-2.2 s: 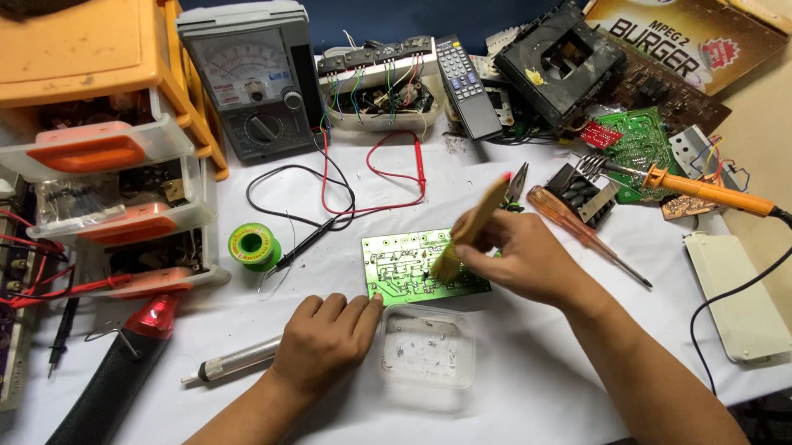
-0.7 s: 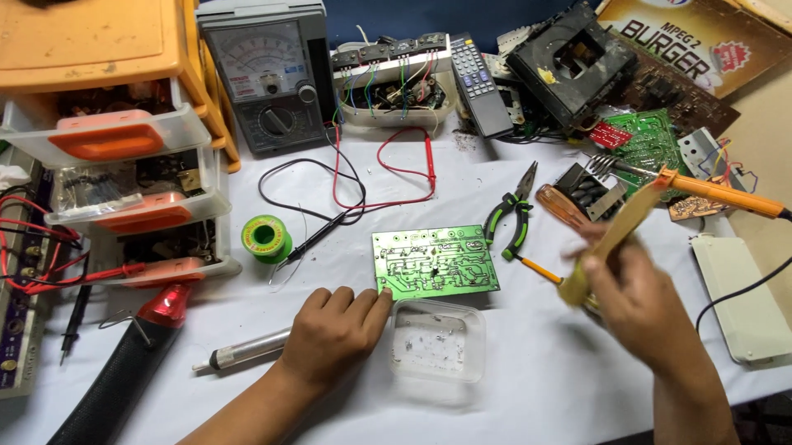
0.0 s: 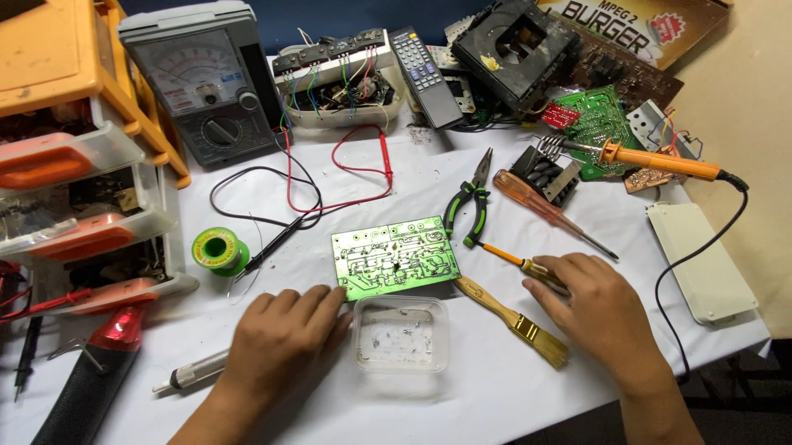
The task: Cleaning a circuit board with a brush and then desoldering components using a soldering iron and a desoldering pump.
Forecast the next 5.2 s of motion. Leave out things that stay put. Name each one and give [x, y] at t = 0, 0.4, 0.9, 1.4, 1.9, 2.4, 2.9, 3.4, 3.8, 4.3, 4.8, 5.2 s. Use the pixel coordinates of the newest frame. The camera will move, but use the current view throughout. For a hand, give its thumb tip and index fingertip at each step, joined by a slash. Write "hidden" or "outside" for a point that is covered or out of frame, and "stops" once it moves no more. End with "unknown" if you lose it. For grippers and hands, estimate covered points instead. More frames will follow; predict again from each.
orange soldering iron: [641, 158] [641, 158] [641, 158] [641, 158] [641, 158] [666, 156] [696, 161] [761, 172] [693, 163] [594, 170] [571, 185] [555, 191]
blue and silver desoldering pump: [213, 366] [213, 366] [213, 366] [213, 366] [213, 366] [262, 340] [257, 340] [258, 321] [257, 309] [211, 252] [221, 167] [257, 170]
left hand: [349, 314]/[340, 290] [264, 288]/[283, 271] [267, 290]/[278, 276] [276, 297]/[280, 282] [294, 349]/[277, 312] [289, 366]/[276, 337] [280, 356]/[283, 331] [298, 343]/[297, 306] [302, 326]/[302, 297] [278, 273]/[291, 250] [238, 155]/[279, 150] [245, 171]/[263, 151]
right hand: [528, 285]/[537, 263] [546, 293]/[547, 270] [559, 293]/[557, 278] [510, 280]/[505, 235] [689, 165]/[671, 183] [703, 140]/[676, 149] [754, 147]/[706, 159] [784, 181]/[775, 174] [750, 172]/[707, 144] [606, 172]/[592, 159] [588, 173]/[562, 182] [565, 176]/[547, 187]

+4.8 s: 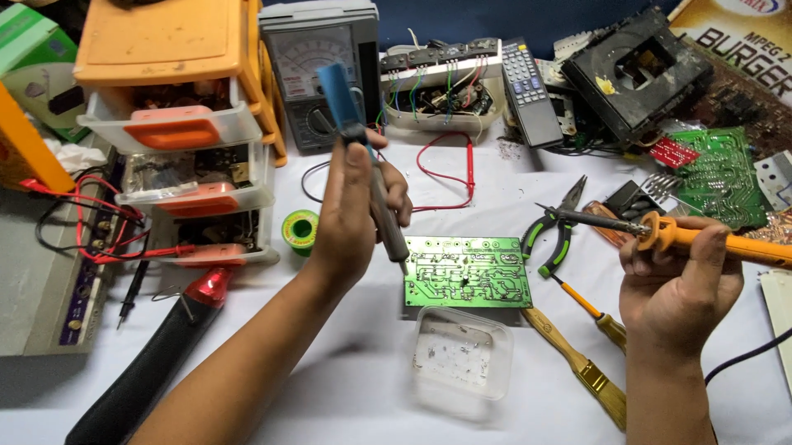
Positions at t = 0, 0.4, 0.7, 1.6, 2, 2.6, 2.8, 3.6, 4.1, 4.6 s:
orange soldering iron: [693, 239] [668, 239] [650, 240] [649, 247] [650, 245] [656, 245] [655, 245] [650, 242] [608, 250] [642, 254]
blue and silver desoldering pump: [369, 173] [370, 174] [367, 190] [374, 194] [373, 193] [373, 188] [371, 188] [372, 192] [377, 187] [338, 152]
left hand: [353, 152]/[384, 150] [346, 164]/[362, 146] [346, 188]/[364, 182] [351, 188]/[366, 182] [352, 189]/[368, 182] [358, 187]/[370, 183] [354, 186]/[369, 180] [357, 192]/[368, 183] [361, 195]/[378, 181] [321, 156]/[321, 132]
right hand: [717, 228]/[676, 230] [682, 225]/[655, 232] [664, 225]/[637, 236] [657, 228]/[636, 240] [661, 228]/[636, 240] [666, 228]/[640, 239] [667, 231]/[647, 242] [655, 230]/[638, 235] [615, 237]/[596, 245] [652, 242]/[633, 249]

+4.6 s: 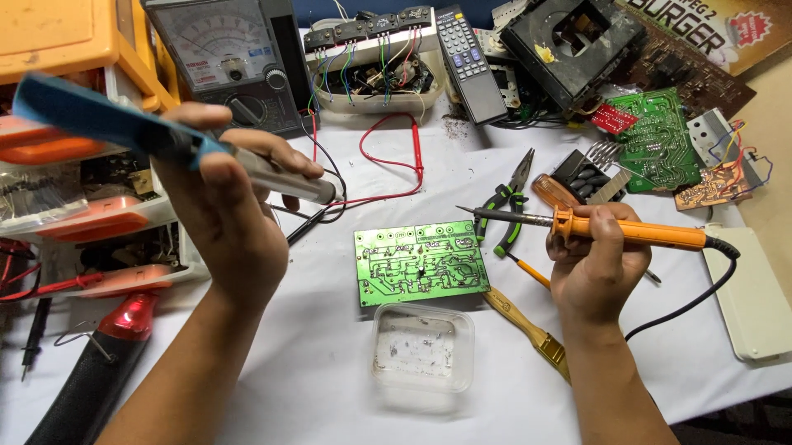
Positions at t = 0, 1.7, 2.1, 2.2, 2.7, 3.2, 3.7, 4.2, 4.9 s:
orange soldering iron: [592, 227] [626, 231] stops
blue and silver desoldering pump: [223, 156] hidden outside outside [391, 315] [400, 358] [403, 337] [380, 332] [396, 334]
right hand: [600, 213]/[583, 222] [638, 217]/[616, 223] [636, 216]/[615, 223] [639, 218]/[620, 225] stops

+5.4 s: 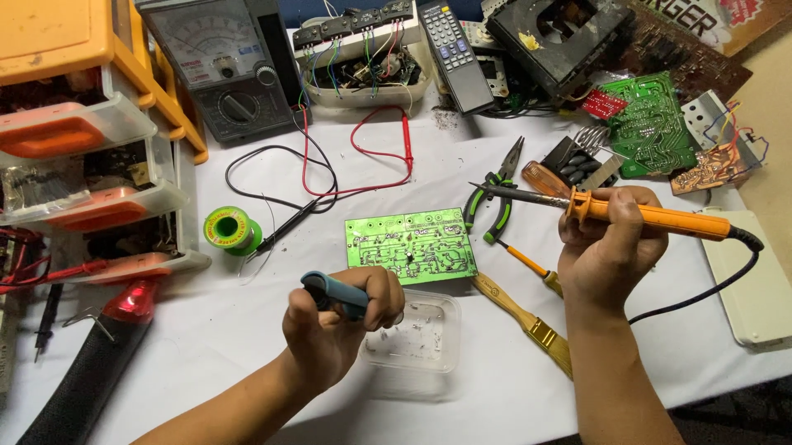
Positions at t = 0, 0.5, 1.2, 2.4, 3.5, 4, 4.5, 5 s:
blue and silver desoldering pump: [348, 300] [371, 294] [340, 301] [281, 291] [267, 303] stops
left hand: [301, 295]/[366, 324] [382, 309]/[388, 287] [364, 315]/[384, 311] [295, 306]/[280, 305] [270, 195]/[258, 217] [315, 190]/[327, 195] [384, 260]/[359, 240] [400, 301]/[379, 243]

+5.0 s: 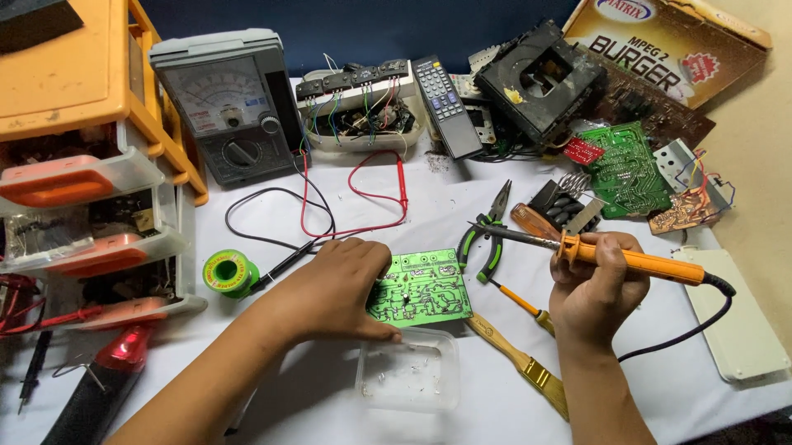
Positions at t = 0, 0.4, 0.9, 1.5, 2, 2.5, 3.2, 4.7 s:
orange soldering iron: [595, 253] [594, 255] [592, 255] [588, 252] [627, 239] [574, 248] [572, 262] [544, 281]
bright green rectangular circuit board: [406, 290] [406, 292] [392, 291] [388, 285] stops
thin piece of solder wire: hidden hidden hidden [330, 195] [368, 184] [402, 222] [403, 248] [412, 257]
left hand: [396, 342]/[374, 284] [376, 281]/[369, 264] [355, 260]/[350, 251] [317, 193]/[321, 209] [349, 200]/[352, 195] [392, 239]/[388, 234] [387, 255]/[386, 251] [394, 261]/[381, 261]
right hand: [607, 238]/[587, 242] [605, 243]/[586, 249] [602, 241]/[584, 250] [598, 240]/[582, 247] [637, 231]/[622, 236] [584, 237]/[568, 242] [564, 251]/[558, 250] [535, 269]/[532, 277]

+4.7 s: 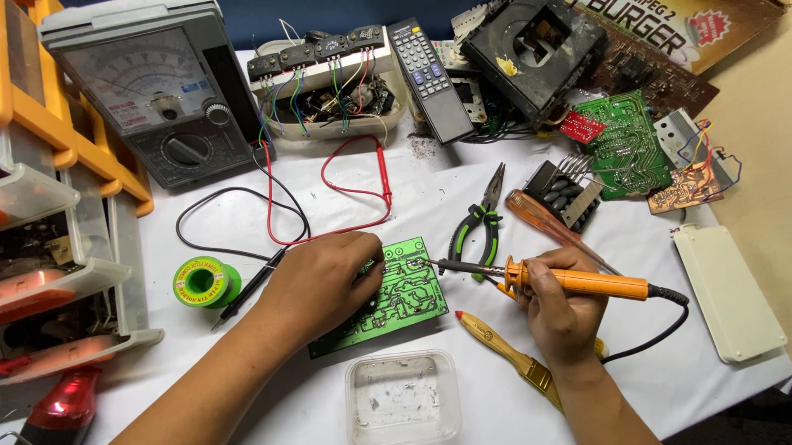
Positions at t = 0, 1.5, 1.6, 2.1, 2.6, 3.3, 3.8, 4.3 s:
left hand: [379, 265]/[365, 266] [380, 268]/[379, 259] stops

